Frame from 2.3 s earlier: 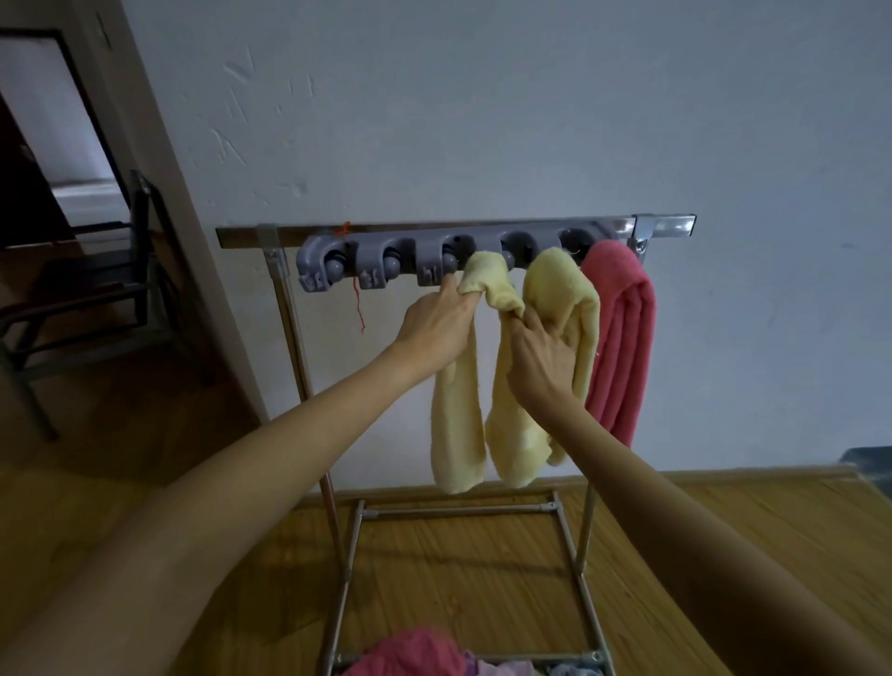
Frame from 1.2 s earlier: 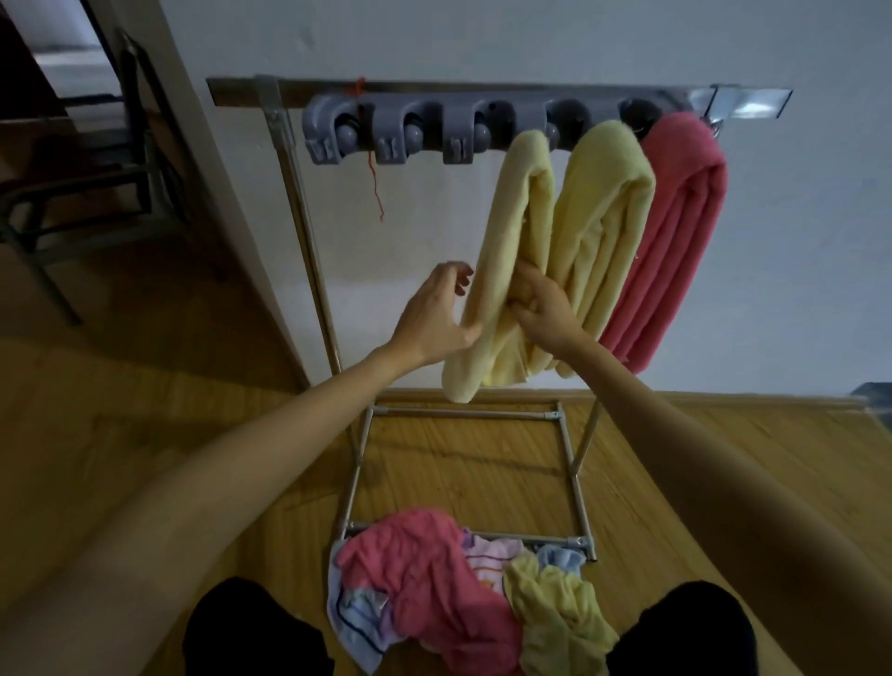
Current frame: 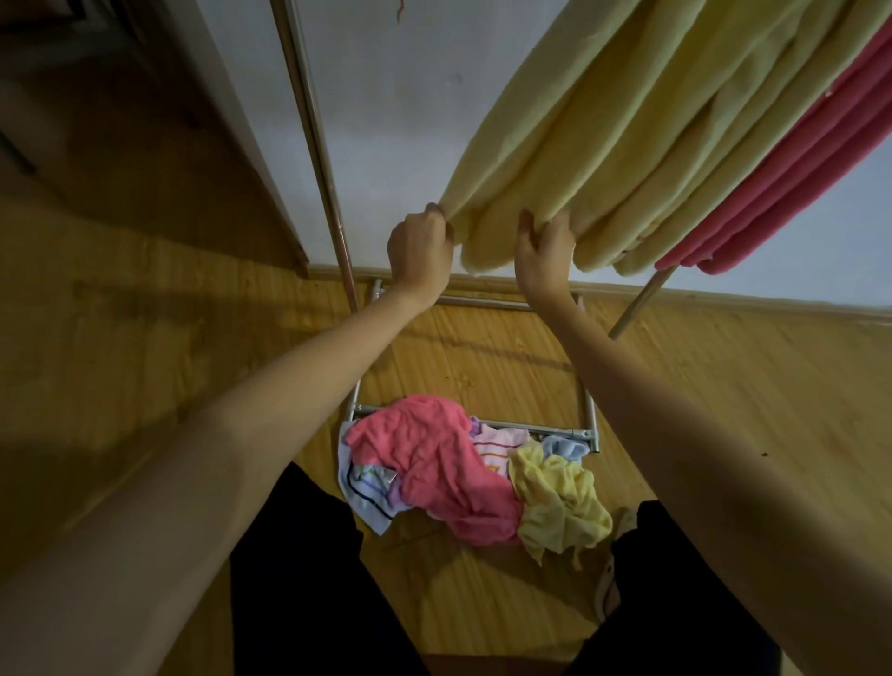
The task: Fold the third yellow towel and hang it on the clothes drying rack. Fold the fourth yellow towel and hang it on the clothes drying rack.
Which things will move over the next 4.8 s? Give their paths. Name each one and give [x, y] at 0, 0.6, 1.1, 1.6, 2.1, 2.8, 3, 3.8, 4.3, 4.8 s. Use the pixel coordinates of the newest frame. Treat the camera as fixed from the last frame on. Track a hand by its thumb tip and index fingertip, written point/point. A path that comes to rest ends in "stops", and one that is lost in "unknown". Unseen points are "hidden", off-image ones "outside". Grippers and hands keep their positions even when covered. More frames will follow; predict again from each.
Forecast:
yellow towel: [546, 139] [636, 110] stops
yellow towel: [557, 502] [557, 502] [557, 502] [561, 485] [557, 486] [561, 465] [603, 492] [585, 504] [571, 514] [544, 527]
left hand: [445, 217]/[439, 220] [507, 293]/[506, 269] [490, 442]/[492, 429] [520, 459]/[526, 454] [522, 453]/[520, 454] [560, 418]/[568, 423] [597, 408]/[605, 415] [532, 359]/[526, 363] [490, 428]/[494, 422] [552, 416]/[509, 424]
right hand: [534, 213]/[536, 211] [559, 306]/[558, 291] [561, 483]/[569, 467] [545, 494]/[547, 485] [561, 478]/[561, 479] [578, 456]/[577, 454] [589, 476]/[600, 466] [659, 411]/[648, 420] [621, 354]/[602, 348] [598, 333]/[579, 332]

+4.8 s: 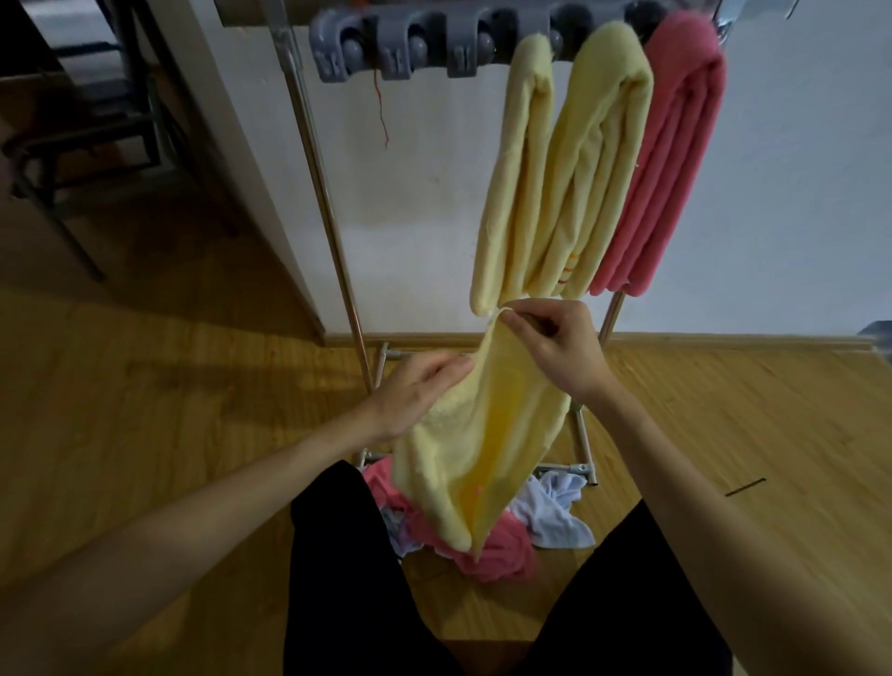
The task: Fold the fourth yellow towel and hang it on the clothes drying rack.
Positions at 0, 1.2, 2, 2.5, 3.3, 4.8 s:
yellow towel: [478, 432] [398, 387] [418, 392] [450, 415] [466, 389] [439, 399]
left hand: [476, 359]/[461, 384] [350, 248]/[372, 262] [350, 278]/[364, 279] [367, 328]/[351, 339] [415, 290]/[452, 271] [424, 328]/[441, 308]
right hand: [506, 311]/[497, 313] [423, 390]/[415, 388] [466, 345]/[473, 352] [494, 327]/[493, 328] [535, 275]/[545, 253] [442, 329]/[438, 314]

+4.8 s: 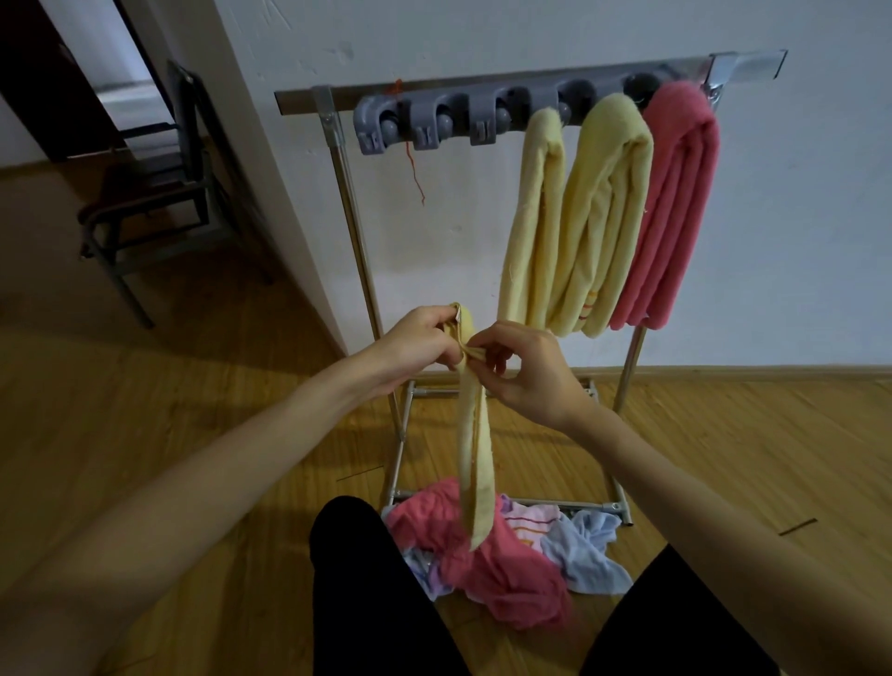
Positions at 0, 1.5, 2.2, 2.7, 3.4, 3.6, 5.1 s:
yellow towel: [474, 425] [502, 434] [461, 409] [489, 379] [446, 376] [450, 395] [544, 159]
left hand: [457, 362]/[471, 344] [480, 339]/[462, 315] [450, 444]/[443, 401] [447, 397]/[449, 394] [475, 309]/[481, 314] [478, 312]/[482, 318] [481, 131]/[478, 61]
right hand: [473, 363]/[469, 349] [519, 347]/[510, 339] [464, 293]/[467, 299] [593, 276]/[603, 296] [500, 416]/[491, 362] [469, 356]/[474, 334] [594, 102]/[579, 78]

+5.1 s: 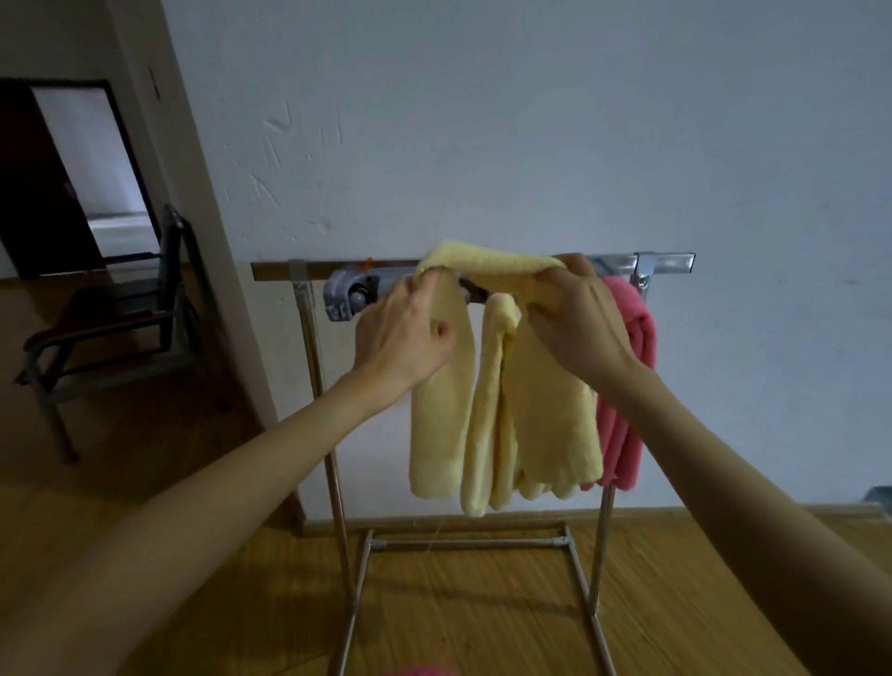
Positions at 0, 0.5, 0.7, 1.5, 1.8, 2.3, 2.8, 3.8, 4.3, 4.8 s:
yellow towel: [488, 411] [488, 411] [488, 411] [488, 411] [488, 411] [488, 411] [500, 383] [465, 385] [484, 393] [493, 397]
yellow towel: [502, 348] [511, 341] [517, 341] [522, 377] [523, 389] [519, 383] [523, 374] [508, 371] [506, 381] [512, 379]
left hand: [442, 322]/[439, 266] [444, 301]/[465, 236] [453, 295]/[474, 245] [457, 322]/[486, 267] [459, 353]/[488, 299] [474, 390]/[484, 378] [517, 415]/[495, 409] [443, 396]/[434, 399] [464, 412]/[454, 406] [481, 455]/[467, 445]
right hand: [544, 304]/[529, 283] [524, 296]/[533, 288] [528, 293]/[542, 287] [542, 355]/[532, 317] [541, 378]/[530, 330] [518, 399]/[515, 385] [534, 426]/[527, 413] [534, 436]/[511, 405] [520, 458]/[509, 444] [525, 453]/[513, 440]

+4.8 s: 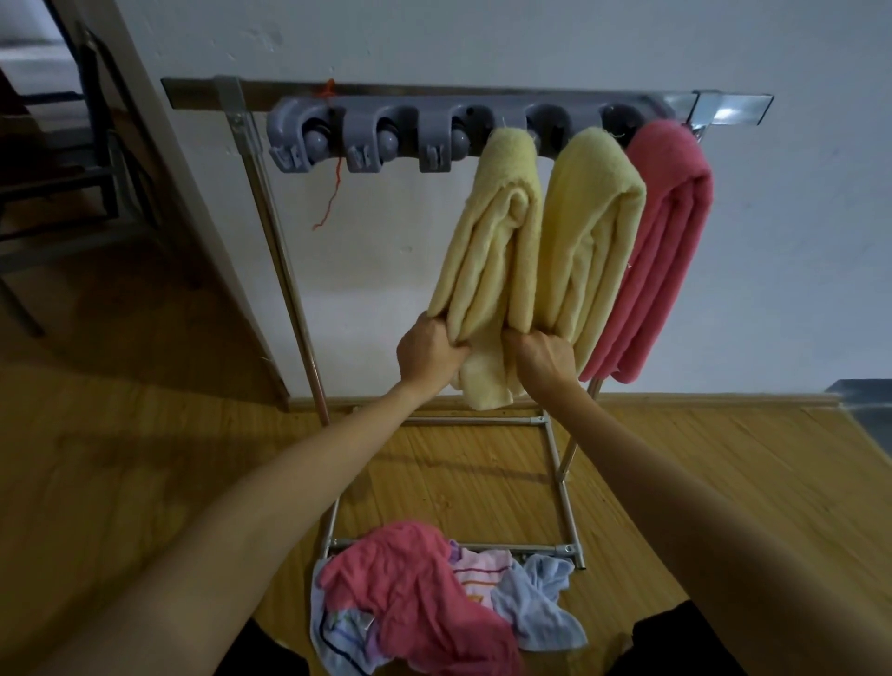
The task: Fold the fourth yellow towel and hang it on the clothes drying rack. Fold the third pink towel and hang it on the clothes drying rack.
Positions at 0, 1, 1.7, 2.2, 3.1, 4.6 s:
yellow towel: [511, 258] [517, 282] hidden hidden hidden [516, 272]
pink towel: [432, 602] [432, 602] [432, 602] [446, 550] [425, 556] [448, 671]
left hand: [470, 344]/[455, 333] [453, 424]/[457, 389] [411, 614]/[413, 592] [437, 657]/[433, 640] [434, 627]/[443, 622] [389, 522]/[393, 521]
right hand: [519, 343]/[507, 329] [513, 425]/[493, 382] [522, 630]/[529, 610] outside/[475, 641] [460, 657]/[471, 660] [510, 505]/[493, 498]

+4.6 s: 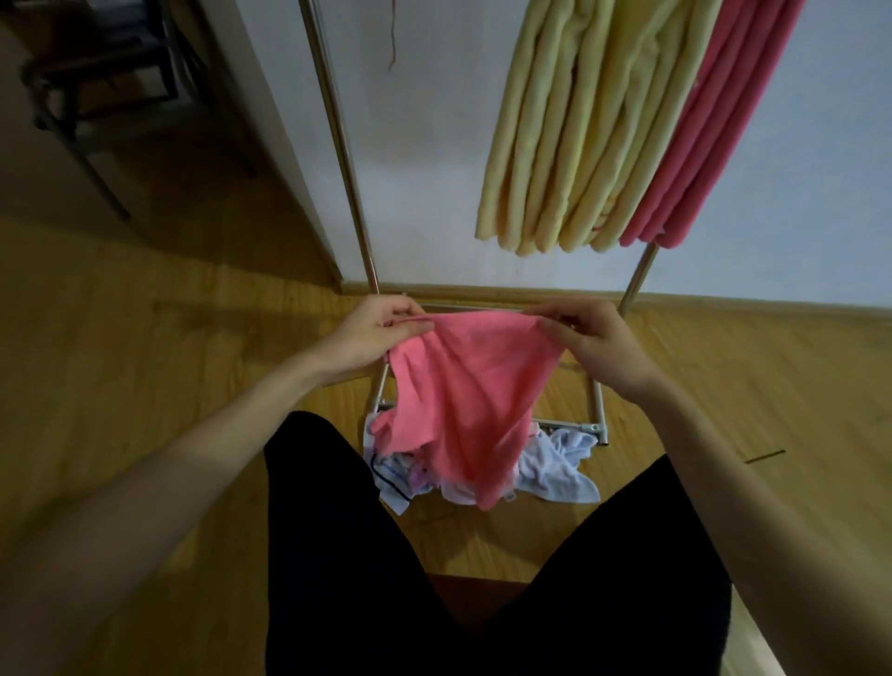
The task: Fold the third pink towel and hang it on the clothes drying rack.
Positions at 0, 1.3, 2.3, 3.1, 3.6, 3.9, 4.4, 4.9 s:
pink towel: [471, 390] [448, 387] [441, 366] [453, 344] [449, 355] [438, 377] [420, 364] [433, 379]
left hand: [430, 327]/[433, 328] [410, 270]/[419, 275] [364, 263]/[369, 269] [375, 231]/[395, 231] [408, 279]/[445, 266] [385, 280]/[424, 256] [394, 288]/[419, 238] [403, 297]/[433, 254]
right hand: [538, 324]/[523, 315] [466, 400]/[462, 395] [514, 297]/[526, 291] [530, 212]/[517, 207] [516, 213]/[504, 207] [472, 277]/[467, 280] [436, 309]/[437, 293] [404, 307]/[418, 288]

